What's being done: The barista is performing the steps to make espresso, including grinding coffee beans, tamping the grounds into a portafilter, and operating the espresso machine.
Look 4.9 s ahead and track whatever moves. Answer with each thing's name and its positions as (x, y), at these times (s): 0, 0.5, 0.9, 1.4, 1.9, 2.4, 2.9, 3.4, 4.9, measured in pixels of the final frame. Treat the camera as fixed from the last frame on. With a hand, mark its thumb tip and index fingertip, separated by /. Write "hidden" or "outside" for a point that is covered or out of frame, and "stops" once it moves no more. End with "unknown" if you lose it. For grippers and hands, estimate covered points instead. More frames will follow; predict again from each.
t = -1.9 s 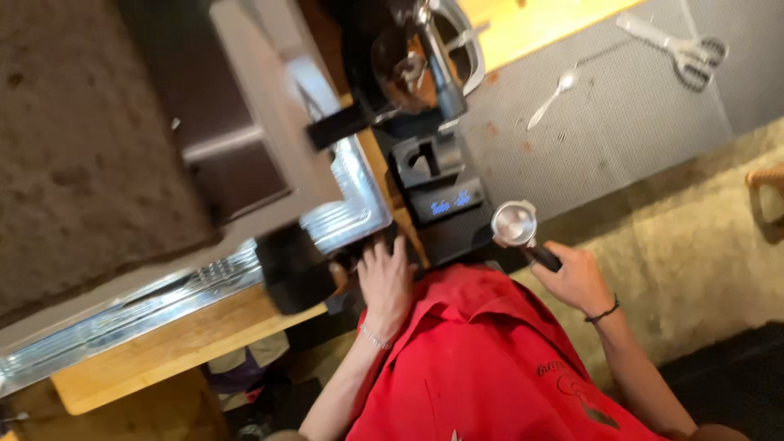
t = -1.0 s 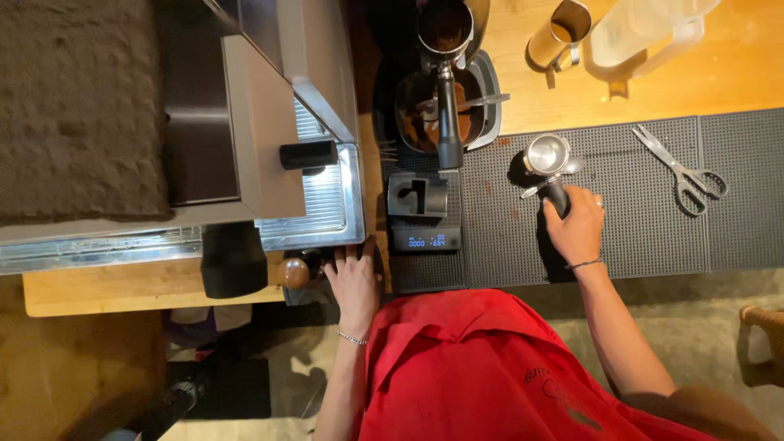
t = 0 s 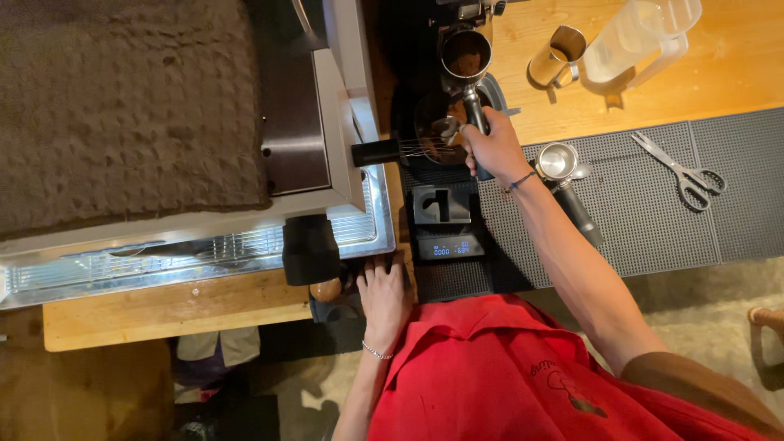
black-handled portafilter with coffee grounds: (470, 89) (510, 176) (507, 214) (472, 101) (463, 83) (465, 87) (466, 91) (465, 89) (467, 85)
black metal dosing ring: (466, 54) (505, 143) (497, 187) (465, 69) (460, 47) (461, 48) (460, 50) (457, 48) (464, 46)
left hand: (414, 289)/(398, 256) (445, 207)/(413, 147) (452, 187)/(466, 126) (421, 235)/(440, 217) (412, 230)/(434, 220) (422, 242)/(438, 244) (454, 274)/(441, 288) (451, 295)/(448, 288) (453, 294)/(449, 290)
right hand: (464, 129)/(466, 133) (499, 215)/(500, 214) (500, 250)/(500, 250) (474, 118)/(466, 140) (460, 98)/(452, 119) (461, 106)/(455, 124) (460, 138)/(463, 138) (462, 140)/(463, 140) (464, 125)/(461, 132)

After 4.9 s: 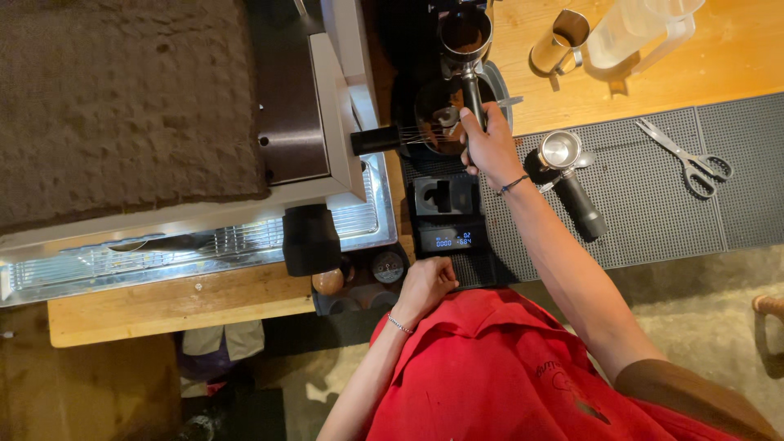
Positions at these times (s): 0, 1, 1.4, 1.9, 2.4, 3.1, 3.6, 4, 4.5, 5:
black-handled portafilter with coffee grounds: (469, 71) (469, 72) (470, 71) (471, 74) (466, 73) (474, 84) (469, 194) (459, 198) stops
black metal dosing ring: (466, 32) (463, 35) (462, 34) (466, 35) (465, 33) (465, 49) (443, 186) (433, 193) stops
right hand: (467, 112)/(464, 120) (475, 109)/(468, 117) (475, 106)/(470, 116) (472, 113)/(468, 123) (465, 117)/(461, 122) (471, 125)/(473, 124) (504, 217)/(488, 206) (493, 220)/(478, 198) (506, 216)/(486, 172) (491, 224)/(488, 187)

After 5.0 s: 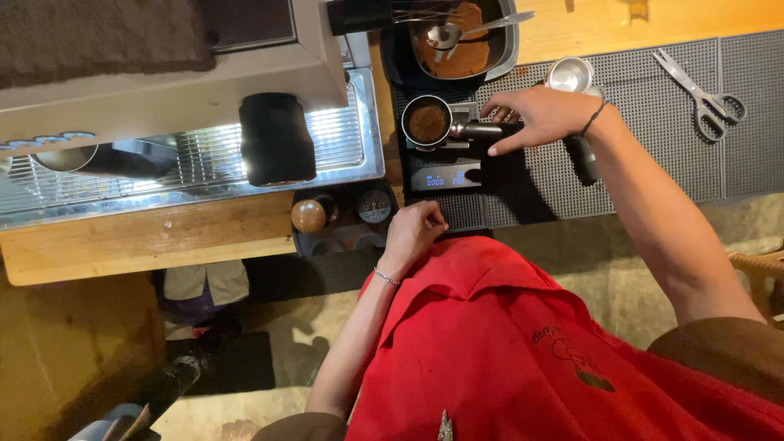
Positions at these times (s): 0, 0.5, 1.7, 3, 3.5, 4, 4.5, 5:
black-handled portafilter with coffee grounds: (454, 126) (452, 125) (386, 266) (380, 266) (374, 272) (375, 272) (376, 270) (376, 264)
black metal dosing ring: (426, 120) (427, 117) (387, 245) (389, 255) (402, 234) (415, 215) stops
round black coffee distributor: (374, 206) (374, 206) (374, 206) (374, 206) (371, 210) (363, 258) (358, 261) (340, 264)
left hand: (444, 228)/(442, 224) (445, 244)/(440, 239) (354, 315)/(356, 307) (401, 296)/(397, 311) (396, 297)/(384, 311) (393, 299)/(387, 314) stops
right hand: (487, 155)/(486, 116) (481, 147)/(499, 144) (387, 279)/(395, 285) (368, 275)/(399, 238) (357, 228)/(373, 203) (382, 271)/(347, 260) (344, 278)/(345, 234) (318, 260)/(331, 221)

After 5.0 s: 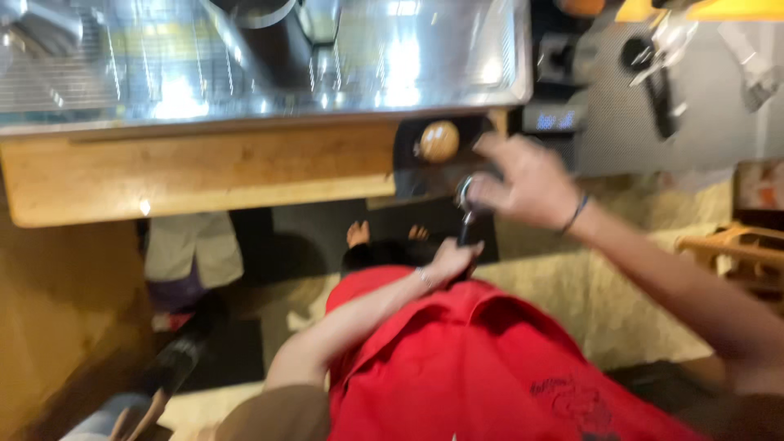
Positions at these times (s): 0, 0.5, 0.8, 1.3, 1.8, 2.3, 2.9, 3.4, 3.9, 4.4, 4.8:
black-handled portafilter with coffee grounds: (468, 211) (470, 214) (473, 212) (465, 220) (467, 215) (465, 216) (480, 206) (433, 241) (383, 70) outside outside
round black coffee distributor: (483, 190) (484, 142) (483, 136) stops
tamper with round wooden handle: (439, 141) (439, 141) (439, 141) (453, 159) (481, 186) (461, 170) (441, 137) stops
left hand: (480, 244)/(476, 265) (484, 248)/(479, 262) (481, 248)/(476, 262) (479, 248)/(473, 263) (480, 251)/(475, 262) (480, 248)/(474, 261) (494, 271)/(476, 238) (459, 236)/(441, 187) (331, 266)/(342, 265) (218, 204)/(253, 197) (262, 155)/(285, 160)
right hand: (467, 183)/(472, 145) (474, 164)/(478, 122) (456, 247)/(433, 224) (455, 169)/(463, 169) (477, 193)/(484, 193) (473, 187)/(461, 161) (474, 213)/(483, 223) (425, 289)/(437, 295) (349, 110)/(367, 144) outside (273, 6)/outside

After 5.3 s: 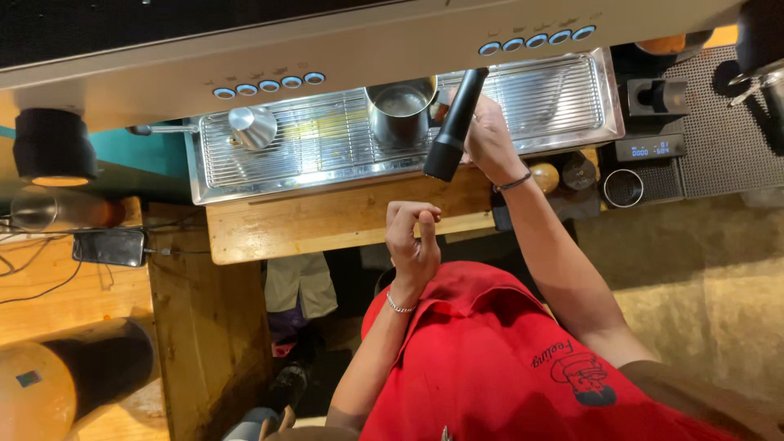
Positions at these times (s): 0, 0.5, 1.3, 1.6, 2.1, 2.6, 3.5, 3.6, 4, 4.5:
black-handled steel portafilter: (772, 92) (772, 92) (772, 92) (772, 92) (772, 92) (772, 92) outside (781, 99) (750, 128) (703, 94)
black metal dosing ring: (622, 187) (622, 187) (622, 187) (622, 187) (622, 187) (628, 190) (697, 176) (749, 129) (729, 110) (665, 89)
steel pitcher with handle: (401, 110) (471, 99) (487, 96) stops
left hand: (424, 213)/(441, 214) (468, 210)/(466, 215) (528, 58)/(500, 37) (456, 231)/(468, 227) (565, 243)/(569, 232) (634, 225)/(675, 188) (726, 198)/(727, 144) (780, 147)/outside (742, 137)/(768, 66) (724, 176)/(733, 142)
right hand: (450, 92)/(439, 112) (517, 85)/(519, 110) (523, 81)/(528, 103) (551, 79)/(544, 84) (582, 206)/(571, 209) (686, 231)/(690, 227) (778, 122)/outside (774, 135)/outside (756, 158)/(771, 143) (709, 121)/(724, 98)

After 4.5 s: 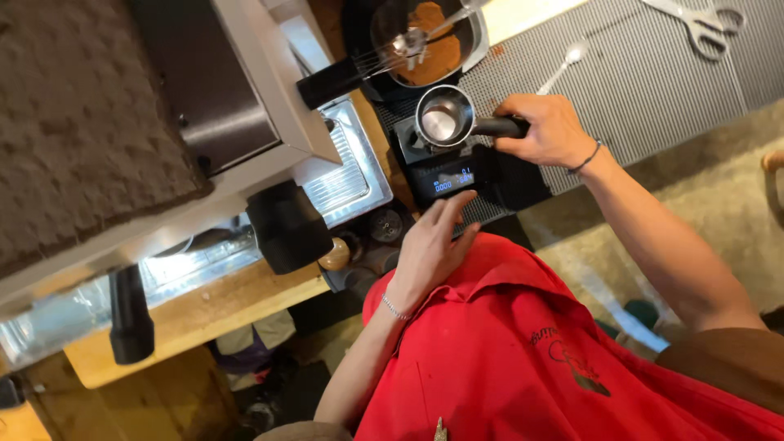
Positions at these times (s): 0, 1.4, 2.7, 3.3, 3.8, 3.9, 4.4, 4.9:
black-handled steel portafilter: (469, 123) (445, 129) (447, 60) outside outside outside outside (456, 42)
black metal dosing ring: (445, 115) (417, 134) (418, 37) outside outside outside outside hidden
left hand: (480, 228)/(477, 195) (480, 224)/(484, 200) (477, 223)/(483, 201) (479, 225)/(483, 202) (476, 239)/(479, 205) (475, 246)/(478, 209) (474, 257)/(474, 217) (472, 257)/(472, 221)
right hand: (489, 144)/(498, 117) (483, 124)/(470, 94) (462, 97)/(479, 100) outside/(428, 19) outside/(417, 18) (419, 1)/(424, 22) (433, 35)/(447, 13) (505, 151)/(511, 130)

